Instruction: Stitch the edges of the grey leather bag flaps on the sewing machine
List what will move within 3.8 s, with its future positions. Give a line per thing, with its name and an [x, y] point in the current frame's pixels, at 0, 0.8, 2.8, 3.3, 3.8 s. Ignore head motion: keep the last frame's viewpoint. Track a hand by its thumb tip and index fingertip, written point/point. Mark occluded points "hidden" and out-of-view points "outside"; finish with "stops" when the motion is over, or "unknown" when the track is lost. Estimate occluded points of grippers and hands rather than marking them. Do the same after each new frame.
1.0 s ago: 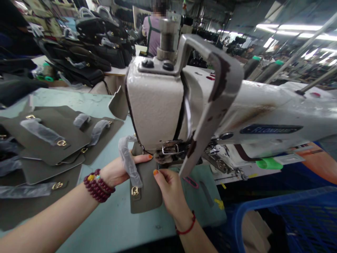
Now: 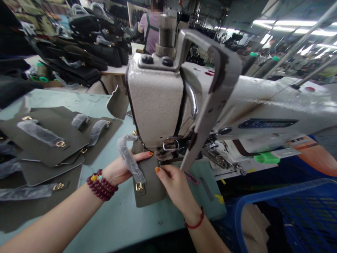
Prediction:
grey leather flap with wrapped handle: [147, 174] [151, 172] [148, 169] [142, 167] [142, 166]
right hand: [155, 168]/[153, 179] [167, 163]/[170, 174] [159, 171]/[153, 186] [160, 174]/[155, 189] [161, 174]/[155, 189]

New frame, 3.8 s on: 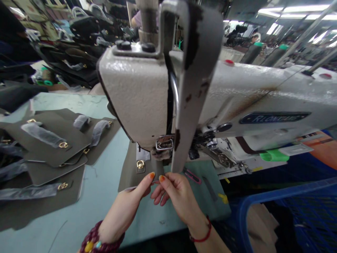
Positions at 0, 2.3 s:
grey leather flap with wrapped handle: [141, 166] [132, 167]
right hand: [161, 174]/[155, 189] [168, 170]/[165, 179]

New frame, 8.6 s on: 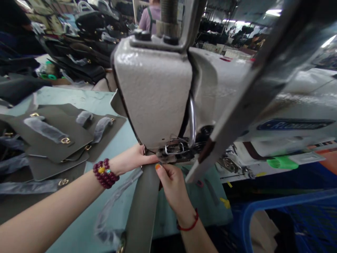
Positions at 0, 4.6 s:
grey leather flap with wrapped handle: [141, 211] [116, 158]
right hand: [158, 165]/[161, 181] outside

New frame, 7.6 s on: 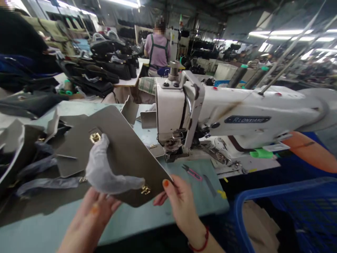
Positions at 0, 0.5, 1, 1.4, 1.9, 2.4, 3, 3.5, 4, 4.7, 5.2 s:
grey leather flap with wrapped handle: [113, 158] [153, 163] [152, 156] [153, 155] [152, 155] [151, 155] [151, 154] [149, 155] [134, 154] [143, 167] [132, 175]
right hand: [165, 179]/[158, 186] [161, 162]/[154, 171] [164, 158]/[159, 174] [165, 155]/[158, 168] [164, 158]/[159, 168] [165, 157]/[161, 170] [165, 155]/[156, 163] [165, 159]/[158, 170] [170, 162]/[164, 171] [171, 164]/[168, 172] unknown

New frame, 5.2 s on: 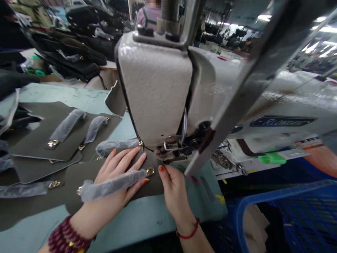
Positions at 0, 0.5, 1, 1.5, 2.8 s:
grey leather flap with wrapped handle: [117, 148] [125, 145] [106, 137] [81, 127] hidden
grey leather flap with wrapped handle: [116, 181] [131, 174] [131, 174] [131, 174] [105, 178]
pink thread snips: [193, 179] [184, 171] [149, 168] [191, 186] [196, 182]
left hand: [143, 176]/[146, 157] [115, 152]/[113, 141] unknown

